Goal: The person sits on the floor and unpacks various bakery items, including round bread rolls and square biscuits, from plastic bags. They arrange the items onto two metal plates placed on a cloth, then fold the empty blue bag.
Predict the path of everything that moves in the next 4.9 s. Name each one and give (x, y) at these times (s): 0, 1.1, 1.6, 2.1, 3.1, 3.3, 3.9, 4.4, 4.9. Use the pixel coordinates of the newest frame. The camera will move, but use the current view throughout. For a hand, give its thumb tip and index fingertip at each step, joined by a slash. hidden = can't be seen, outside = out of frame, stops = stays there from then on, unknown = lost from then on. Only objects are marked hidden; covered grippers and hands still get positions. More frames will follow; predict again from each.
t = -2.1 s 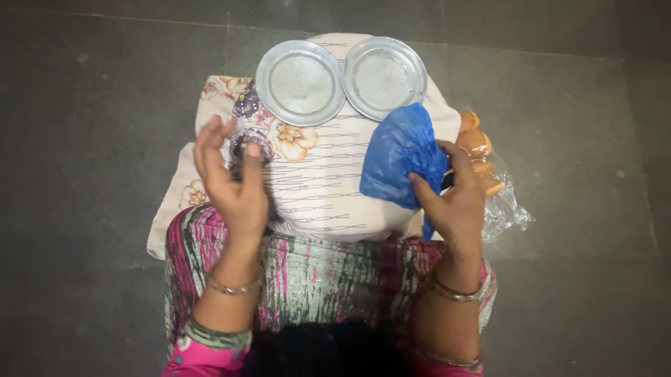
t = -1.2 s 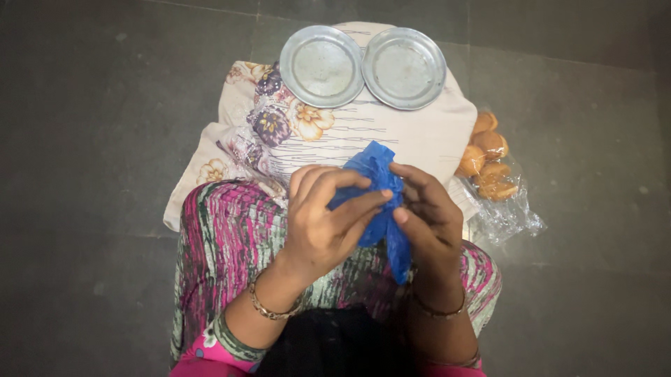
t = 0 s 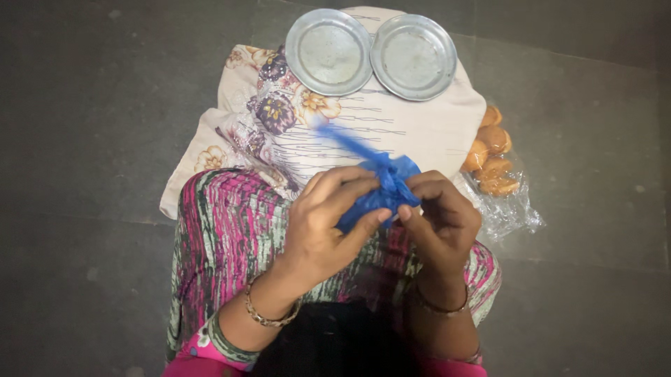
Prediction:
blue plastic bag of biscuits: (380, 191) (370, 195) (375, 196) (366, 202) (442, 145) (436, 162) (434, 128) (402, 159) (389, 156)
left hand: (381, 212)/(370, 189) (374, 212)/(369, 197) (339, 190)/(333, 183) (334, 196)/(331, 185) (424, 143)/(429, 91) (409, 139)/(427, 113) (373, 95)/(383, 59) (349, 140)/(351, 118) (348, 176)/(345, 160)
right hand: (404, 205)/(408, 198) (396, 203)/(397, 198) (449, 187)/(440, 191) (410, 203)/(409, 192) (479, 139)/(509, 116) (463, 166)/(484, 146) (498, 120)/(505, 116) (515, 149)/(531, 145) (391, 196)/(396, 196)

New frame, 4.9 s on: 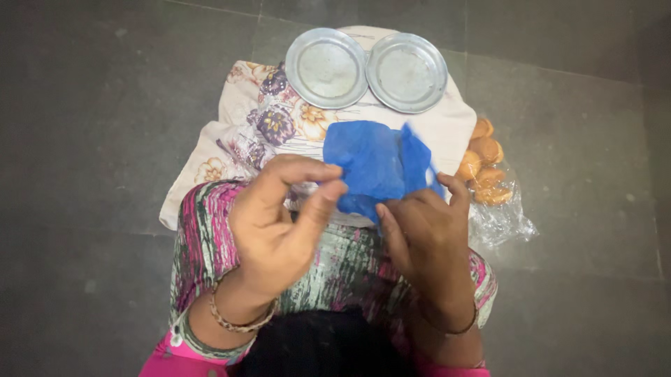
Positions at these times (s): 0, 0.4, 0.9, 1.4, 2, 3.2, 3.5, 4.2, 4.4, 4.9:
blue plastic bag of biscuits: (375, 168) (381, 157) (370, 150) (372, 156) (371, 156) (362, 162) (358, 158) (362, 148) (365, 147) (369, 141)
clear plastic bag of bread rolls: (489, 176) (489, 176) (489, 176) (489, 176) (489, 176) (489, 176) (489, 176) (484, 133) (481, 123) (479, 112)
left hand: (336, 186)/(333, 171) (381, 205)/(382, 184) (317, 160)/(328, 117) (321, 143)/(326, 130) (341, 166)/(338, 141) (325, 170)/(307, 134) (325, 165)/(302, 132) (328, 159)/(306, 129) (331, 160)/(310, 127) (334, 160)/(315, 127)
right hand: (379, 206)/(384, 206) (379, 200)/(403, 177) (384, 190)/(410, 129) (414, 157)/(417, 129) (403, 180)/(403, 156) (565, 181)/(586, 178) (536, 200)/(532, 213) (495, 183)/(491, 181) (492, 175)/(493, 175) (484, 160)/(487, 174)

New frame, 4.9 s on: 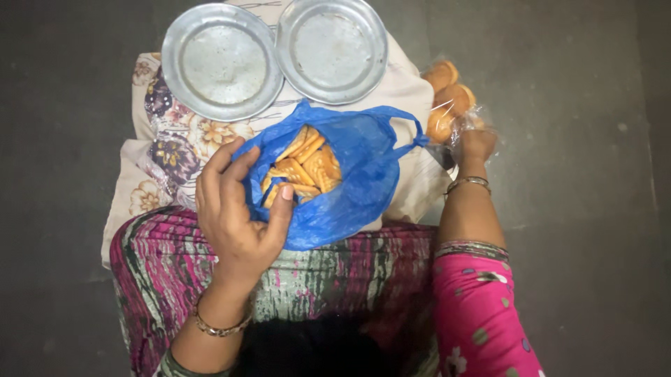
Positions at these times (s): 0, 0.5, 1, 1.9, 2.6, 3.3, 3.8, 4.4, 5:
blue plastic bag of biscuits: (320, 171) (318, 171) (316, 168) (294, 174) stops
clear plastic bag of bread rolls: (452, 107) (440, 115) (443, 264) outside outside (229, 376) (196, 373) outside outside
round split bread roll: hidden hidden hidden outside (445, 127) (343, 146) stops
left hand: (287, 184)/(253, 151) (285, 182)/(251, 150) (283, 183)/(248, 151) outside/(331, 307) (290, 323)/(299, 303) (239, 324)/(245, 293) (234, 325)/(230, 284) (169, 336)/(169, 316) (138, 355)/(131, 343)
right hand: (461, 114)/(466, 129) (453, 128)/(458, 128) (516, 139)/(536, 110) outside/(346, 325) (415, 127)/(471, 72) (291, 327)/(287, 311) (302, 370)/(298, 319) (331, 332)/(299, 276) (332, 318)/(276, 283)

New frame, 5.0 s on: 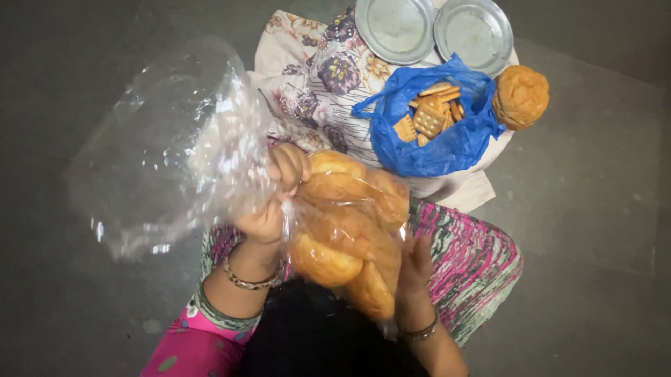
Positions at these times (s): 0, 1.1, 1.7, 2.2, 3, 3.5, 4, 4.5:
clear plastic bag of bread rolls: (335, 220) (351, 198) (351, 194) (312, 207) (319, 203) (319, 226) (350, 216) (328, 243)
left hand: (295, 184)/(293, 173) (270, 171)/(284, 154) (264, 161)/(277, 148) (215, 168)/(228, 157) (234, 161)/(238, 164) (213, 197)/(245, 207) (276, 160)/(271, 145) (238, 183)/(245, 158)
right hand: (427, 238)/(366, 205) (375, 254)/(392, 196) (371, 252)/(383, 204) (365, 235)/(398, 181) (348, 257)/(373, 201) (397, 215)/(348, 218) (376, 265)/(391, 202) (346, 277)/(369, 240)

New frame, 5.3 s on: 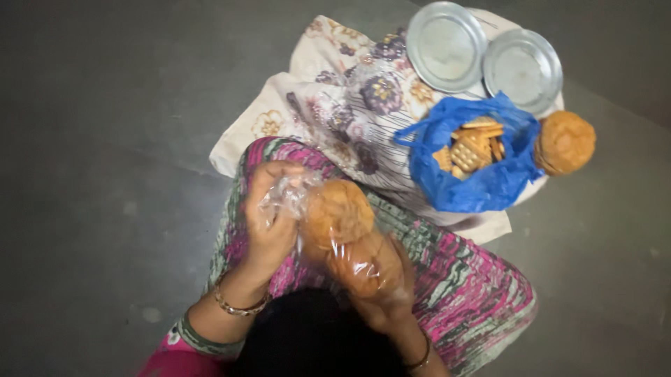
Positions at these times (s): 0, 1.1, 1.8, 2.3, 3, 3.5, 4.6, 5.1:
clear plastic bag of bread rolls: (346, 236) (287, 238) (281, 219) (197, 124) (212, 136) (240, 112) stops
left hand: (294, 190)/(295, 172) (252, 204)/(229, 179) (275, 276)/(268, 185) (194, 149)/(179, 133) (212, 146)/(174, 144) (240, 175)/(232, 157) (352, 323)/(372, 308) (394, 223)/(396, 204)
right hand: (350, 281)/(371, 245) (355, 266)/(366, 216) (345, 239)/(357, 200) (305, 354)/(300, 335) (310, 347)/(282, 332) (383, 261)/(381, 244) (560, 264)/(567, 252) outside

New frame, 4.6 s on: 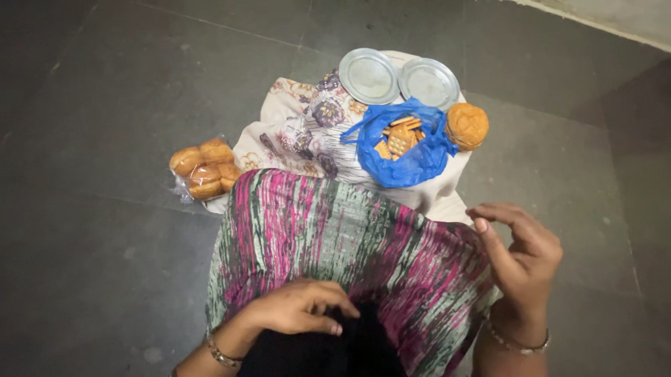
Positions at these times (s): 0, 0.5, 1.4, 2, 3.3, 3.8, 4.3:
round split bread roll: (467, 126) (467, 126) (484, 134) (482, 132) (443, 138) (429, 145) (423, 154)
round metal plate: (369, 76) (369, 76) (359, 69) (352, 69) (441, 43) stops
left hand: (337, 335)/(353, 316) (348, 230)/(348, 215) (370, 74)/(368, 36) (390, 65)/(392, 22) (446, 191)/(424, 115) (427, 189)/(419, 116) (418, 194)/(413, 121)
right hand: (480, 223)/(481, 211) (538, 147)/(540, 142) (460, 155)/(487, 112) (458, 151)/(487, 110) (455, 154)/(448, 111) (417, 171)/(433, 122) (410, 175)/(426, 130)

